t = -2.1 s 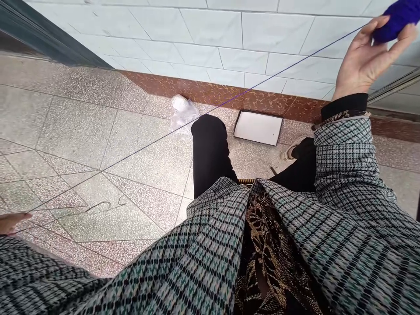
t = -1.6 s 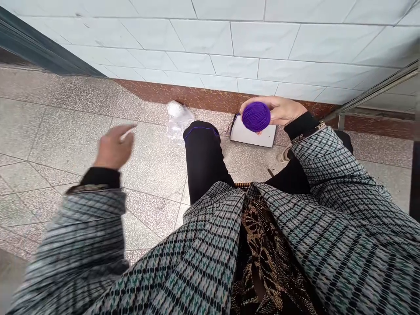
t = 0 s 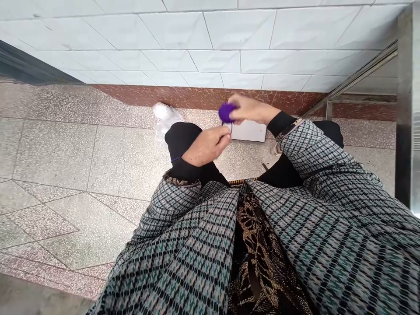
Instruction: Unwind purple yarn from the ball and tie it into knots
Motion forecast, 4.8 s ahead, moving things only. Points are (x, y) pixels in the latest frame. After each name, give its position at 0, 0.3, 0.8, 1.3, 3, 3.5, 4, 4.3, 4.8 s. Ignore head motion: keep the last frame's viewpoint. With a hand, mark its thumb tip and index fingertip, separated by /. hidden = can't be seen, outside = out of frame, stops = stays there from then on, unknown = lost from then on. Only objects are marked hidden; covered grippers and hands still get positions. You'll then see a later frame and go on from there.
purple yarn ball: (227, 112) (232, 84) (229, 88) (246, 68) (243, 99) (252, 130) (243, 129) (237, 128) (237, 128)
purple yarn end, wound into a small bundle: hidden hidden hidden hidden hidden hidden (207, 90) (209, 84) (223, 81)
left hand: (227, 135)/(222, 142) (224, 137)/(221, 143) (227, 139)/(222, 145) (197, 134)/(197, 140) unknown
right hand: (227, 119)/(226, 109) (225, 97)/(226, 91) (225, 100)/(225, 93) (242, 65)/(238, 72) (241, 105)/(241, 99) (251, 132)/(253, 129) unknown

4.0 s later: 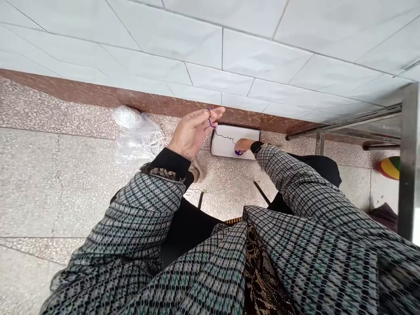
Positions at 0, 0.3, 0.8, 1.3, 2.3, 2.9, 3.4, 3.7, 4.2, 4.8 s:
purple yarn end, wound into a small bundle: (211, 120) (213, 111) (231, 111) (227, 110) (245, 106) (238, 116) (244, 113) (244, 113) (247, 112) (240, 123)
left hand: (209, 111)/(212, 119) (213, 106)/(217, 113) (233, 106)/(235, 113) (227, 105)/(230, 111) (235, 114)/(235, 123) (235, 122)/(232, 130) (234, 123)/(233, 130) (240, 133)/(237, 140) (230, 116)/(229, 122) (223, 110)/(224, 117)

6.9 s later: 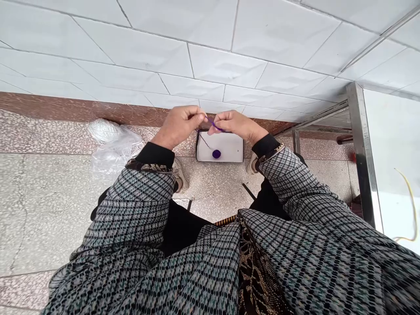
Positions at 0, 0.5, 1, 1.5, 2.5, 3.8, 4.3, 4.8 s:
purple yarn end, wound into a small bundle: (215, 125) (219, 116) (226, 105) (222, 122) (222, 109) (225, 106) (228, 107) (219, 125)
left hand: (204, 119)/(207, 125) (219, 137)/(219, 143) (219, 135)/(220, 140) unknown
right hand: (211, 125)/(217, 127) (213, 111)/(220, 116) (222, 96)/(227, 104) (216, 113)/(224, 118) (218, 107)/(224, 113) (220, 99)/(226, 108) (219, 98)/(224, 109) (212, 120)/(217, 124)

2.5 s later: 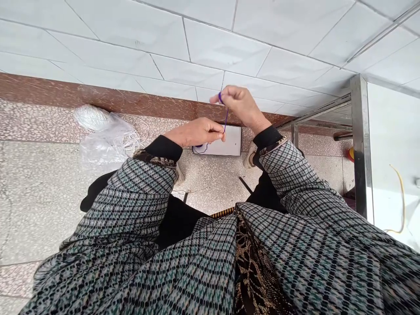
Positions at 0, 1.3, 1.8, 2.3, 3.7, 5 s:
purple yarn end, wound into a small bundle: (221, 98) (225, 95) (228, 96) (218, 116) (207, 102) (204, 98)
left hand: (221, 136)/(221, 142) (222, 132)/(223, 138) (211, 115)/(213, 121) (210, 107)/(211, 111) (214, 104)/(211, 111) (205, 99)/(202, 101)
right hand: (217, 96)/(223, 103) (218, 87)/(225, 97) (218, 85)/(223, 98) (210, 109)/(215, 114) (204, 96)/(211, 110) (204, 105)/(204, 100)

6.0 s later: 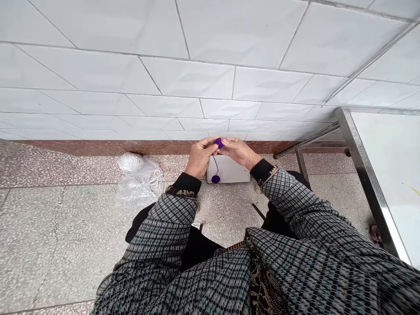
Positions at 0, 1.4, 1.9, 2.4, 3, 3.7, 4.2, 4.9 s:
purple yarn end, wound into a small bundle: (219, 144) (220, 145) (223, 141) (223, 154) (220, 145) (234, 156) (227, 148) (223, 161)
left hand: (221, 146)/(219, 139) (219, 149)/(218, 149) (226, 154)/(228, 158) (216, 146)/(219, 150) (225, 142)/(223, 156) (229, 156)/(230, 160) (226, 156)/(223, 161) (220, 152)/(219, 158)
right hand: (221, 140)/(218, 142) (221, 142)/(224, 142) (218, 139)/(227, 140) (220, 153)/(224, 151) (219, 143)/(223, 145) (234, 155)/(236, 153) (228, 148)/(229, 146) (225, 159)/(226, 156)

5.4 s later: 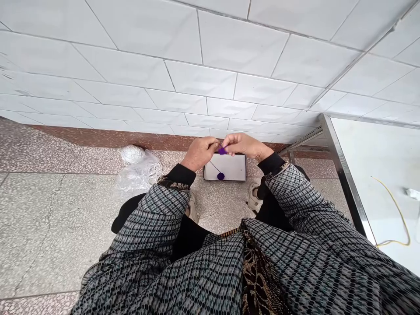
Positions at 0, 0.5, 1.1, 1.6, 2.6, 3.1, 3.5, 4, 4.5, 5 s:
purple yarn end, wound into a small bundle: (222, 151) (222, 154) (222, 149) (222, 148) (221, 140) (220, 147) (226, 132) (221, 143) (222, 146) (226, 133)
left hand: (219, 145)/(217, 150) (218, 143)/(218, 149) (220, 146)/(219, 152) (221, 143)/(219, 145) (220, 141)/(216, 147) (217, 140)/(218, 144) (226, 147)/(225, 154) (216, 140)/(217, 145) (219, 142)/(220, 148) (227, 152)/(226, 158)
right hand: (223, 149)/(225, 145) (224, 151)/(225, 148) (223, 148)/(225, 145) (221, 149)/(224, 146) (219, 141)/(222, 139) (222, 150)/(222, 146) (223, 133)/(228, 131) (219, 145)/(222, 141) (223, 148)/(226, 145) (225, 136)/(227, 128)

